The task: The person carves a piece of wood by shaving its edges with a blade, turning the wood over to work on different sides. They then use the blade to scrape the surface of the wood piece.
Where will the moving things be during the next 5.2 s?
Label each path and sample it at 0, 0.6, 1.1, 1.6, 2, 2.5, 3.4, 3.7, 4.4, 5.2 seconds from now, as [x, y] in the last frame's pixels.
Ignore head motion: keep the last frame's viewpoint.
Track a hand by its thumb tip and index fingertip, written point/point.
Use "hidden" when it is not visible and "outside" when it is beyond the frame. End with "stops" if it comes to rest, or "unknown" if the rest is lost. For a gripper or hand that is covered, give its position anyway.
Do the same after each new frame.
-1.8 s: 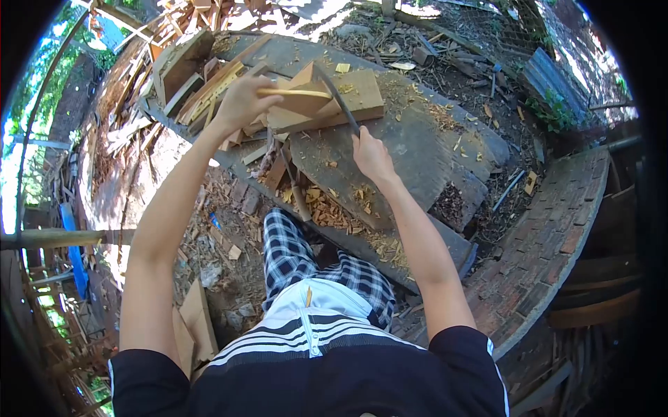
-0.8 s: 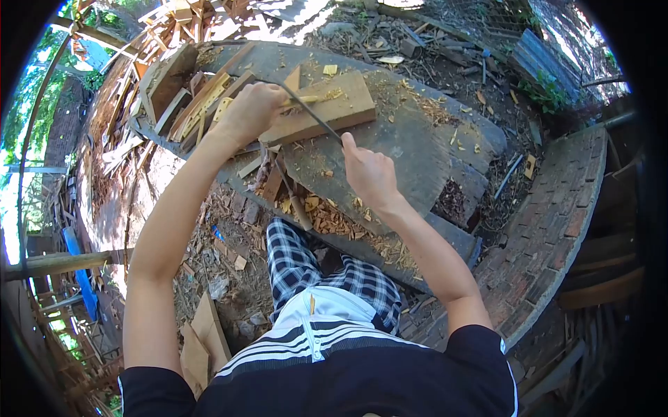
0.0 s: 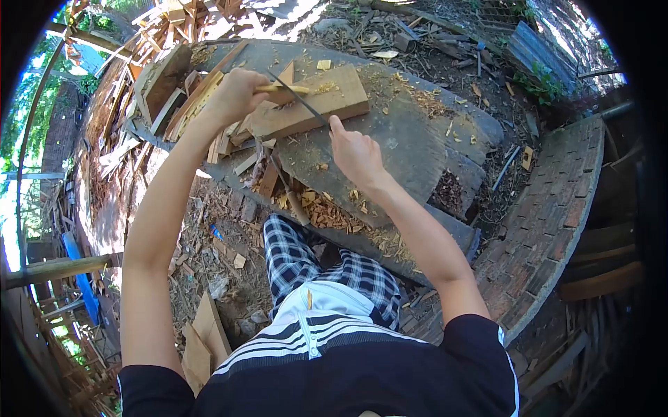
tapered flat wood piece: [280, 93] [282, 90] [278, 88] [276, 88] [259, 96] [288, 118] [292, 116] [295, 121] [273, 123] [260, 116]
long-handled hooked blade: [305, 104] [326, 102] [312, 100] [315, 96] [326, 97] [342, 91] [338, 93] [337, 93] [351, 87] [351, 87]
left hand: [265, 96]/[270, 88] [264, 87]/[266, 78] [263, 84]/[263, 74] [264, 82]/[264, 74] [239, 97]/[240, 93] [274, 146]/[296, 144] [297, 141]/[309, 155] [295, 132]/[309, 143] [265, 132]/[276, 147] [246, 136]/[253, 130]
right hand: [332, 136]/[337, 130] [344, 134]/[347, 127] [335, 137]/[340, 132] [340, 138]/[345, 125] [347, 138]/[353, 130] [366, 139]/[375, 135] [362, 140]/[374, 133] [359, 139]/[372, 133] [361, 134]/[370, 157] [354, 131]/[370, 136]

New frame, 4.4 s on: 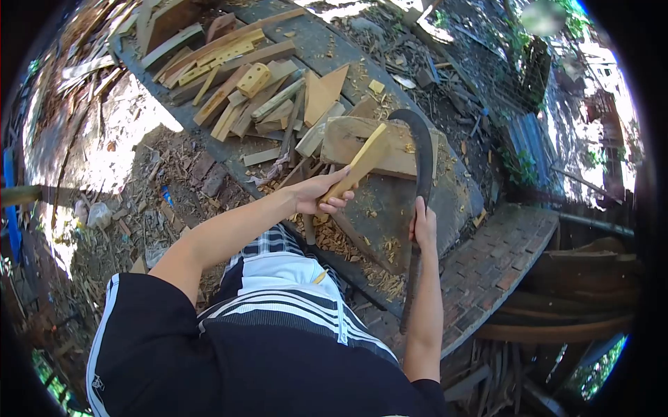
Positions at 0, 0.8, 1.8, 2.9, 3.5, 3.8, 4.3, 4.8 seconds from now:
tapered flat wood piece: [361, 162] [343, 142] [385, 131] [408, 124] [407, 125] stops
long-handled hooked blade: [424, 151] [428, 155] [388, 142] [412, 129] [405, 129] [399, 130] [417, 124] [398, 137]
left hand: [348, 167]/[354, 188] [324, 160]/[323, 149] [369, 82]/[388, 107] [423, 88]/[410, 110] [414, 92]/[396, 110] [415, 92]/[398, 111] [414, 93]/[397, 111] [416, 84]/[398, 105]
right hand: [417, 200]/[410, 218] [416, 198]/[423, 205] [390, 190]/[395, 190] [404, 173]/[408, 177] [404, 174]/[410, 176] [399, 173]/[405, 175] [411, 173]/[415, 179] [394, 175]/[399, 180]

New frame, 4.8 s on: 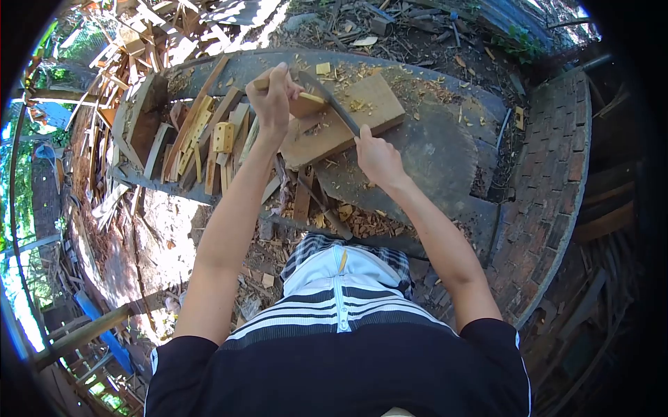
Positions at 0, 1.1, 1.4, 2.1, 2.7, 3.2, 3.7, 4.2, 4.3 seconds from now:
tapered flat wood piece: [304, 102] [308, 108] [318, 103] [311, 105] [300, 107] [327, 139] [332, 114] [335, 108] [338, 107]
long-handled hooked blade: [336, 105] [337, 98] [341, 101] [337, 79] [336, 102] [364, 98] [360, 102] [356, 99] [358, 89]
left hand: [282, 62]/[282, 91] [276, 73]/[287, 105] [299, 68]/[310, 97] [278, 61]/[297, 89] [259, 76]/[282, 99] [313, 168]/[325, 160] [321, 105]/[335, 109] [326, 96]/[340, 104] [326, 93]/[339, 102]
right hand: [357, 140]/[367, 141] [367, 137]/[373, 132] [364, 135]/[372, 131] [358, 125]/[368, 123] [359, 138]/[369, 137] [383, 138]/[388, 145] [378, 142]/[386, 140] stops

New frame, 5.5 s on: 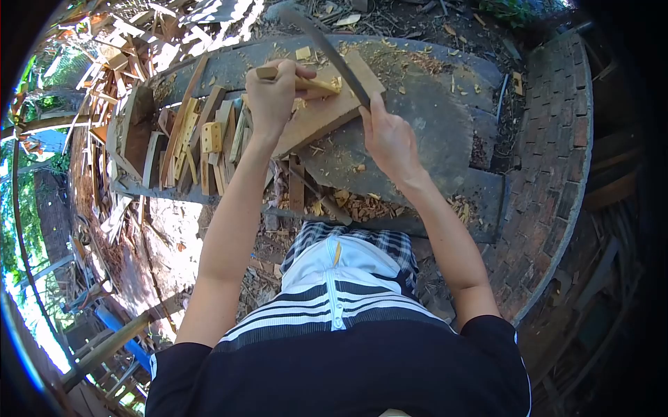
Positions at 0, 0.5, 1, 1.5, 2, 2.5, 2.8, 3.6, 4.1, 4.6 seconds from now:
tapered flat wood piece: [307, 84] [305, 85] [298, 91] [317, 80] [298, 72] [305, 71] [302, 70] [294, 76] [286, 83] [288, 81]
long-handled hooked blade: [337, 60] [339, 85] [342, 83] [342, 63] [335, 63] [331, 62] [328, 69] [327, 76] [334, 61] [322, 48]
left hand: [291, 64]/[310, 73] [293, 63]/[309, 71] [246, 65]/[267, 87] [314, 43]/[309, 74] [253, 35]/[273, 66] [269, 31]/[287, 59] [270, 32]/[287, 62] [257, 39]/[278, 66] [226, 53]/[253, 79] [236, 48]/[262, 70]
right hand: [362, 117]/[371, 114] [361, 121]/[369, 117] [362, 122]/[371, 123] [367, 107]/[376, 105] [362, 110]/[369, 109] [363, 109]/[367, 104] [355, 109]/[361, 106] [350, 116]/[360, 116] [363, 106]/[369, 103] [350, 97]/[359, 93]

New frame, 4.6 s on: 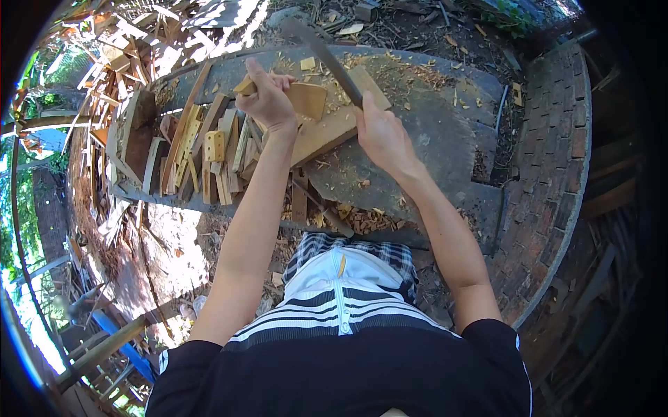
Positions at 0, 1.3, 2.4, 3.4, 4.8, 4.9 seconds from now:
tapered flat wood piece: [299, 97] [294, 115] [313, 104] [300, 115] [298, 94] [297, 95]
long-handled hooked blade: [333, 64] [347, 85] [351, 69] [349, 95] [336, 69] [333, 69]
left hand: [247, 60]/[273, 84] [284, 117]/[293, 113] [326, 107]/[327, 100] [292, 132]/[299, 123] [311, 94]/[308, 89] [309, 95]/[310, 89]
right hand: [359, 115]/[367, 111] [374, 128]/[382, 126] [374, 123]/[383, 124] [370, 137]/[379, 138] [363, 115]/[372, 112] [358, 120]/[368, 118]

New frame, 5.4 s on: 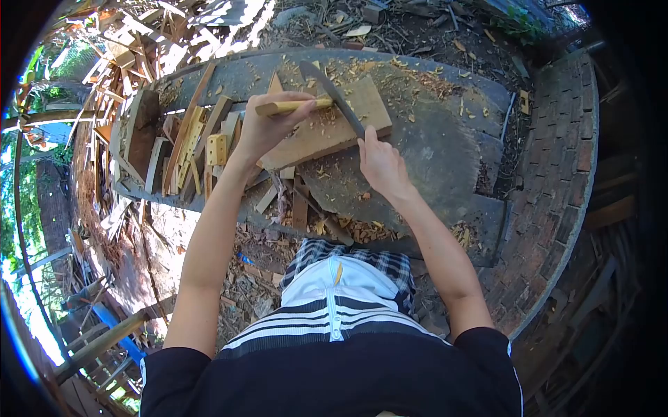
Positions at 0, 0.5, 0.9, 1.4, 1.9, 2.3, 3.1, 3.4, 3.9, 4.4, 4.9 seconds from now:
tapered flat wood piece: [294, 105] [293, 101] [293, 99] [292, 98] [289, 102] [287, 104] [275, 123] [279, 133] [283, 109] [285, 96] [279, 100]
long-handled hooked blade: [338, 98] [341, 101] [342, 104] [345, 86] [343, 107] [343, 69] [347, 106] [346, 106] [348, 112] [330, 77] [318, 77]
left hand: [310, 102]/[309, 97] [311, 100]/[309, 96] [308, 95]/[305, 91] [303, 89]/[300, 87] [286, 85]/[287, 87] [289, 94]/[289, 88] [270, 121]/[260, 106] [285, 146]/[275, 123] [284, 95]/[281, 84] [286, 80]/[282, 80] [279, 82]/[277, 81]
right hand: [362, 137]/[371, 137] [361, 142]/[370, 142] [364, 145]/[372, 144] [369, 138]/[378, 138] [363, 145]/[372, 145] [366, 123]/[376, 123] [370, 153]/[380, 153] [373, 152]/[383, 153] [373, 153]/[383, 153] [356, 137]/[366, 134] [347, 135]/[358, 132]

